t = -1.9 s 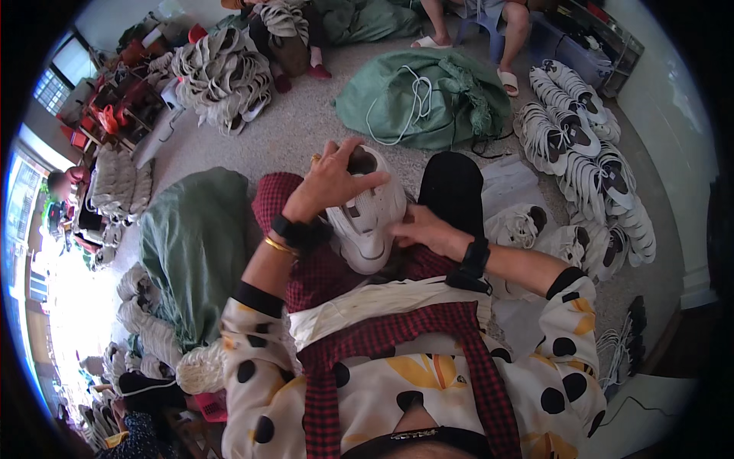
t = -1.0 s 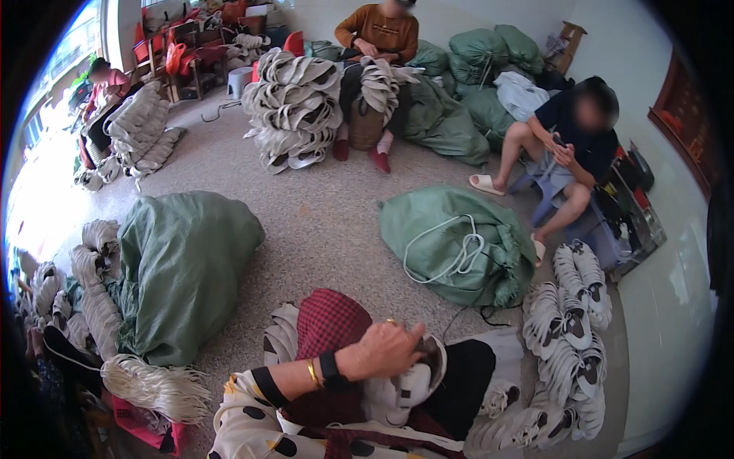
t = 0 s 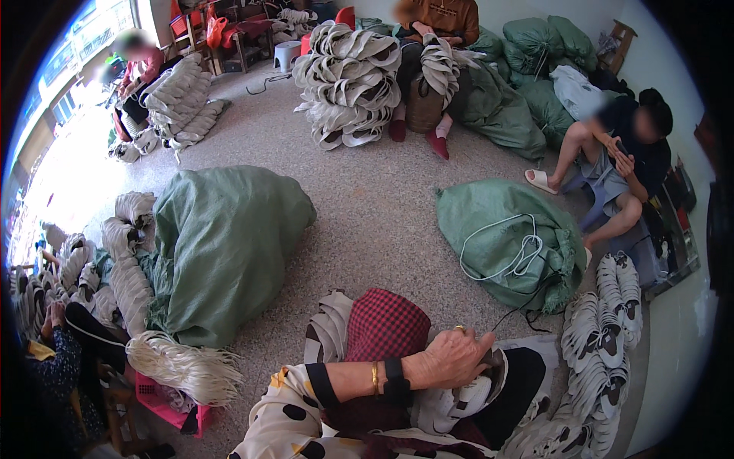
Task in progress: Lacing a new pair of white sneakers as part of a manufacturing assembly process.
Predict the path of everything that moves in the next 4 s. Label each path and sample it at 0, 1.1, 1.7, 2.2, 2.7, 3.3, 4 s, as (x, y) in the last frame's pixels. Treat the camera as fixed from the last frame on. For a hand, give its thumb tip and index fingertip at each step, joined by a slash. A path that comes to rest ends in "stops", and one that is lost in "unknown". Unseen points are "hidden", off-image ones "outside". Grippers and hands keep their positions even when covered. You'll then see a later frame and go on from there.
white sneaker: (461, 396) (457, 378) (449, 380) (453, 389) (450, 380) (456, 370) (466, 387)
left hand: (479, 367)/(481, 339) (484, 334)/(480, 309) (479, 324)/(477, 293) (461, 346)/(466, 326) (459, 336)/(472, 317) (476, 325)/(474, 311) (378, 428)/(382, 424)
right hand: (513, 380)/(508, 389) (510, 455)/(507, 450) (484, 365)/(499, 339) (486, 364)/(483, 348) (480, 347)/(486, 331) (489, 335)/(491, 316) (468, 425)/(462, 421)

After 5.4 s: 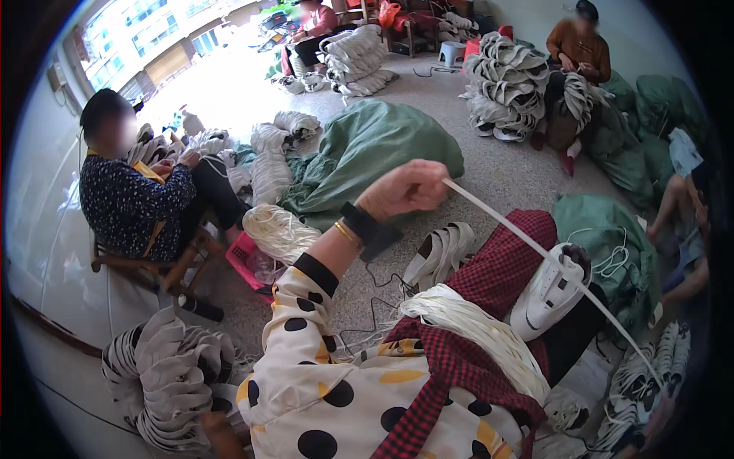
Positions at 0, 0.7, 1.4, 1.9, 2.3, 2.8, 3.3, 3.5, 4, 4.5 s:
white shoelace: (562, 269) (565, 294) (546, 306) (551, 308) (556, 312) (553, 310) (548, 312) (549, 311) (546, 305) (552, 306)
left hand: (440, 170)/(426, 185) (559, 294)/(548, 289) (546, 303)/(540, 302) (529, 292)/(526, 290) (528, 294)/(527, 293) (533, 303)/(546, 300) (531, 304)/(540, 303) (529, 303)/(539, 302) (529, 300)/(539, 298) (536, 303)/(542, 299)
right hand: (680, 370)/(682, 360) (564, 306)/(564, 296) (550, 314)/(543, 313) (552, 308)/(552, 306) (553, 312)/(554, 309) (552, 313)/(554, 311) (550, 313)/(553, 311) (551, 314)/(553, 312) (545, 311)/(550, 308) (552, 313)/(555, 310)

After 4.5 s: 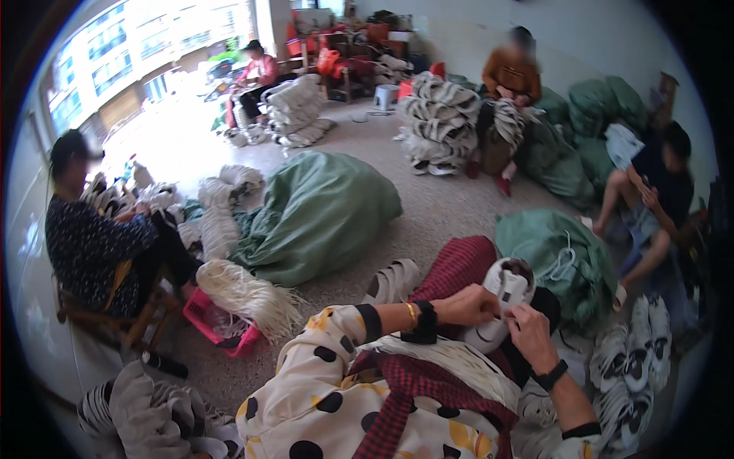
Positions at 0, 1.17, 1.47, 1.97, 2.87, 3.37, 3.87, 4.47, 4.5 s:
white shoelace: (505, 314) (417, 268) (427, 289) (491, 306) (483, 305) (471, 295) (492, 301) stops
left hand: (488, 316)/(494, 311) (286, 178)/(284, 176) (332, 180)/(336, 169) (511, 279)/(498, 263) (455, 291)/(466, 289) (360, 230)/(366, 228) (251, 180)/(254, 177) (238, 174)/(237, 172) (239, 174)/(240, 172)
right hand: (506, 320)/(508, 317) (499, 309)/(501, 304) (530, 292)/(533, 287) (523, 282)/(527, 280) (506, 324)/(510, 317) (543, 349)/(546, 343) (644, 385)/(646, 377) (647, 390)/(648, 389) (646, 392)/(648, 391)

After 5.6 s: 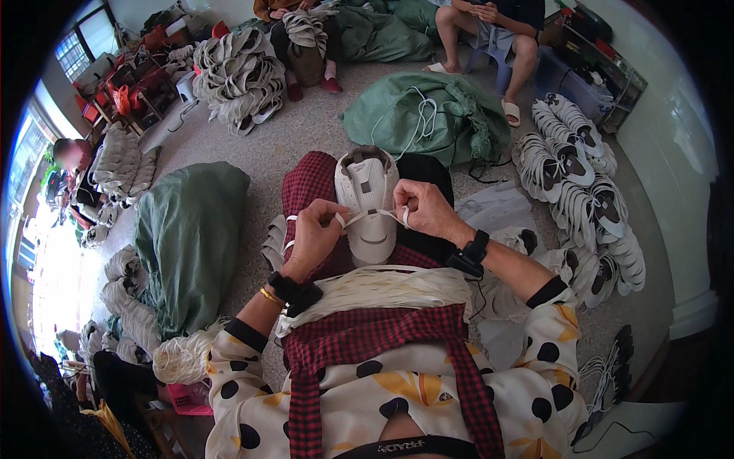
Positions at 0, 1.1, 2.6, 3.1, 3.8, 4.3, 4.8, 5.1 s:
white sneaker: (368, 204) (369, 205) (373, 207) (373, 205) (374, 223) (374, 223) (374, 223) (374, 209)
white shoelace: (369, 213) (370, 215) (397, 203) (383, 203) (404, 189) (404, 211) (382, 214) (331, 131)
left hand: (343, 215)/(344, 212) (346, 219)/(348, 214) (358, 221)/(363, 206) (361, 214)/(366, 198) (389, 156)/(384, 152) (390, 169)/(393, 169) (376, 174)/(386, 180) outside
right hand: (400, 212)/(401, 208) (393, 211)/(393, 204) (403, 206)/(399, 201) (403, 188)/(399, 196) (397, 153)/(396, 164) (401, 163)/(404, 167) (384, 164)/(378, 163) (378, 180)/(372, 182)

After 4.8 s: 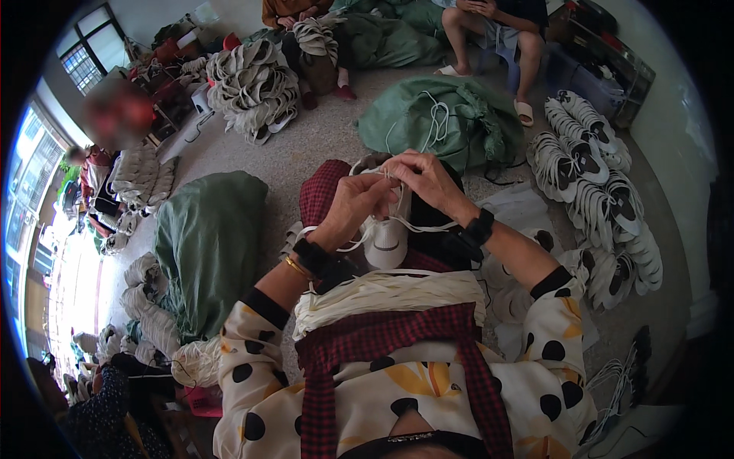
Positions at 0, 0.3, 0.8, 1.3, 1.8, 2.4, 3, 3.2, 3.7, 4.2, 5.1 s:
white shoelace: (396, 219) (339, 140) (341, 152) (338, 157) (341, 157) (343, 155) (382, 205) (382, 205) (381, 207) (377, 200) (366, 198)
left hand: (388, 180)/(398, 186) (255, 3)/outside outside outside outside outside (371, 230)/(366, 230) (371, 242)/(367, 238) (355, 227)/(353, 217) (381, 246)/(364, 256) (356, 198)/(357, 194)
right hand: (396, 169)/(390, 169) (391, 185)/(385, 187) (403, 229)/(404, 217) (420, 223)/(410, 214) (406, 217)/(401, 215) (367, 180)/(356, 161) (389, 150)/(396, 165) (390, 152)/(396, 166) (386, 153)/(396, 170) (362, 143)/(373, 160) (350, 145)/(371, 185)

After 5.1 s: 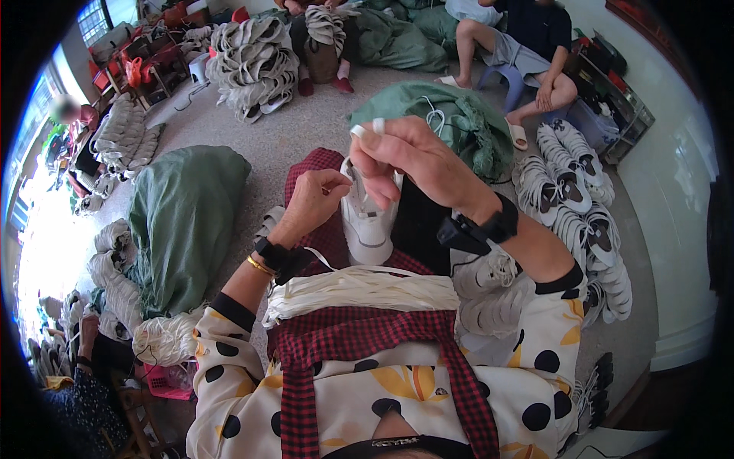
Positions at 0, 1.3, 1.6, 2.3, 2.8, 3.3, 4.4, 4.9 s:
white shoelace: (360, 189) (391, 175) (385, 173) (370, 197) (367, 206) (377, 209) (373, 210) (378, 207)
left hand: (346, 189)/(346, 185) (328, 211)/(329, 207) (367, 216)/(368, 206) (250, 179)/(268, 186) (255, 188)/(259, 186) (360, 223)/(357, 220) (364, 215)/(364, 207) (352, 197)/(347, 194)
right hand: (366, 131)/(376, 176) (514, 37)/(492, 90) (436, 42)/(407, 115) (546, 58)/(530, 89) (466, 169)/(464, 169) (401, 199)/(415, 204) (392, 206)/(393, 203) (403, 197)/(409, 202)

